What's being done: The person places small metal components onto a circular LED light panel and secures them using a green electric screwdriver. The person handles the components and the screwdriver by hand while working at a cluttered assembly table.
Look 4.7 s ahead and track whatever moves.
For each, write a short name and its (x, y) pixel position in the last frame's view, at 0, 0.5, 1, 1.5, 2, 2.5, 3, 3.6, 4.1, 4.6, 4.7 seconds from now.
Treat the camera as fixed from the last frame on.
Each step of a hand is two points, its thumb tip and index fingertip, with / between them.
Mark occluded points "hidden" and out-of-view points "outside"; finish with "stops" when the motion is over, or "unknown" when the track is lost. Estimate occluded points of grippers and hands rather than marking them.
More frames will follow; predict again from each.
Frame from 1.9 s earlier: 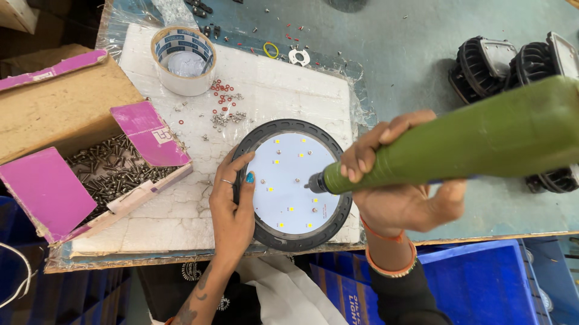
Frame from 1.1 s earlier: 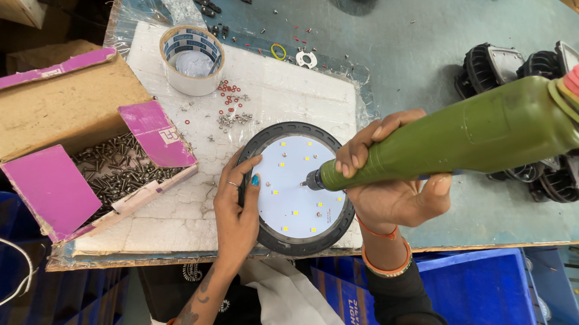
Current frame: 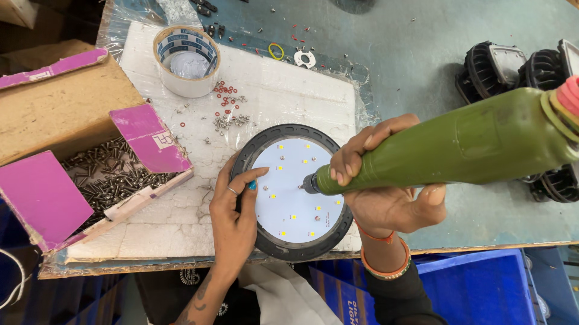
green electric screwdriver: (457, 146) (455, 141) (455, 153) (485, 208) (477, 220) (462, 232) (460, 225) (454, 253) (459, 253) (462, 251) (461, 248)
right hand: (445, 186)/(377, 145) (446, 177)/(376, 150) (439, 183)/(368, 154) (513, 256)/(416, 200) (493, 270)/(410, 205) (516, 291)/(413, 220) (542, 285)/(430, 215) (476, 312)/(442, 234) outside/(425, 234) outside/(419, 232) outside/(420, 231)

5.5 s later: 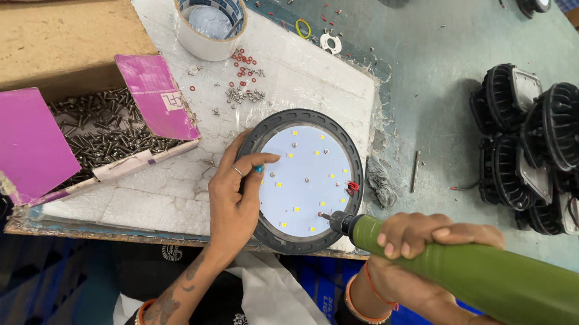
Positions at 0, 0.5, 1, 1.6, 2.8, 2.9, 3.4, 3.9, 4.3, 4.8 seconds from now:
green electric screwdriver: (475, 269) (467, 264) (457, 256) (479, 250) (507, 223) (494, 219) (452, 246) (407, 222) (387, 230) (391, 226)
right hand: outside/(442, 247) (472, 314)/(444, 236) (470, 257)/(450, 234) (479, 306)/(409, 215) (524, 280)/(409, 201) (491, 267)/(393, 197) (464, 309)/(389, 213) (425, 231)/(408, 237) (429, 223)/(431, 234) (441, 210)/(439, 223)

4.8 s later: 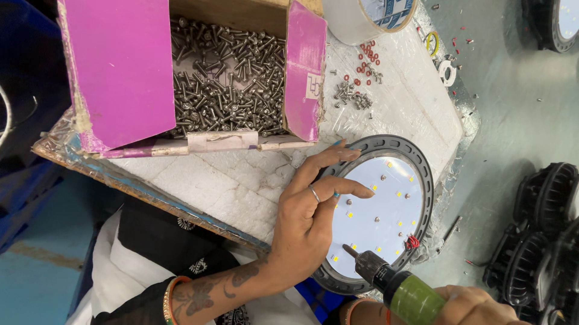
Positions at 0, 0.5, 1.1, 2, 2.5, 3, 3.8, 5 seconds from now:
green electric screwdriver: (425, 307) (427, 306) outside outside outside hidden hidden hidden
thin metal tweezers: (450, 232) (450, 232) (450, 232) (450, 232) (450, 232) (450, 232) (496, 256) (367, 232)
left hand: (328, 197)/(364, 193) (328, 195)/(364, 193) (324, 201)/(359, 199) (319, 197)/(351, 199) (346, 207)/(372, 210) (345, 190)/(370, 187) (348, 193)/(370, 192) (342, 187)/(371, 191)
right hand: outside outside outside/(536, 321) outside outside (461, 228)/(469, 228) (506, 256)/(519, 257) (392, 212)/(393, 194)

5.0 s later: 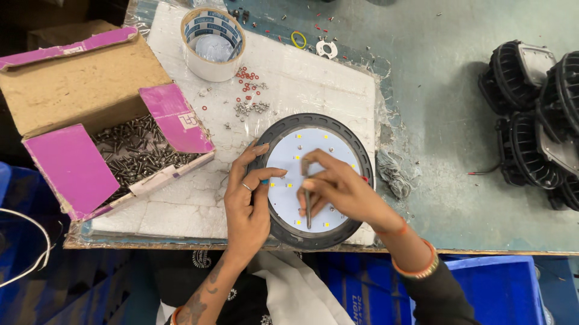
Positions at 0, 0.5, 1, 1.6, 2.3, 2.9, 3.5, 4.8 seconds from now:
thin metal tweezers: (308, 203) (326, 210) (319, 210) hidden hidden hidden hidden (511, 165)
left hand: (263, 183)/(281, 173) (263, 185)/(283, 175) (264, 180)/(284, 172) (275, 184)/(294, 176) (275, 185)/(294, 178) (274, 183)/(294, 177) (273, 181)/(292, 174) (272, 199)/(291, 187)
right hand: (311, 177)/(308, 164) (337, 212)/(349, 203) (338, 233)/(322, 214) (321, 215)/(332, 207) (320, 214)/(321, 212) (335, 227)/(337, 215) (381, 159)/(358, 162) (528, 58)/(529, 51)

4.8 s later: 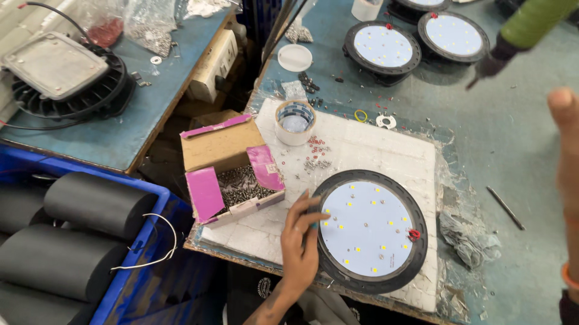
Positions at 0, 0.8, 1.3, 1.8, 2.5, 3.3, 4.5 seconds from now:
green electric screwdriver: (538, 16) (526, 72) (527, 112) (507, 135) (461, 143) (430, 164) (430, 175)
left hand: (313, 226)/(327, 217) (243, 180)/(245, 172) (240, 174)/(240, 170) (342, 243)/(340, 227) (339, 236)/(338, 227) (337, 236)/(328, 214) (337, 244)/(322, 202)
right hand: (555, 103)/(564, 96) (547, 52)/(533, 55) (551, 112)/(524, 97) outside/(467, 139) (489, 177)/(406, 154) (428, 203)/(379, 177) (415, 200)/(375, 181)

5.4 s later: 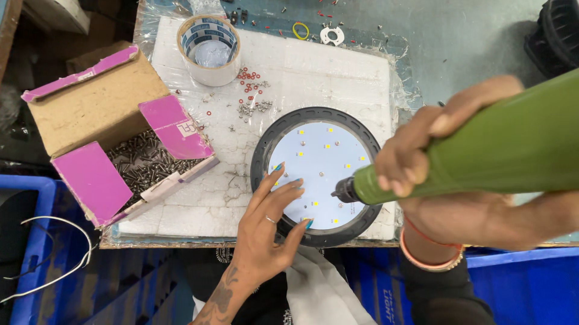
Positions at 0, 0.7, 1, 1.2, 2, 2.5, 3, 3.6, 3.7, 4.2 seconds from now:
green electric screwdriver: (489, 144) (463, 158) (435, 154) (434, 151) (462, 156) (454, 157) (456, 156) (452, 159) (454, 157) (444, 159)
left hand: (302, 221)/(297, 187) (282, 195)/(282, 189) (270, 199)/(268, 191) (280, 207)/(282, 193) (289, 208)/(288, 192) (301, 210)/(291, 180) (302, 209)/(288, 176) (300, 209)/(287, 180) stops
right hand: outside/(447, 148) (549, 216)/(412, 154) (460, 183)/(367, 156) (463, 178)/(371, 151) (501, 196)/(393, 164) (469, 195)/(374, 158) (474, 196)/(377, 160) (467, 202)/(375, 160) (468, 196)/(378, 160) (459, 195)/(373, 159)

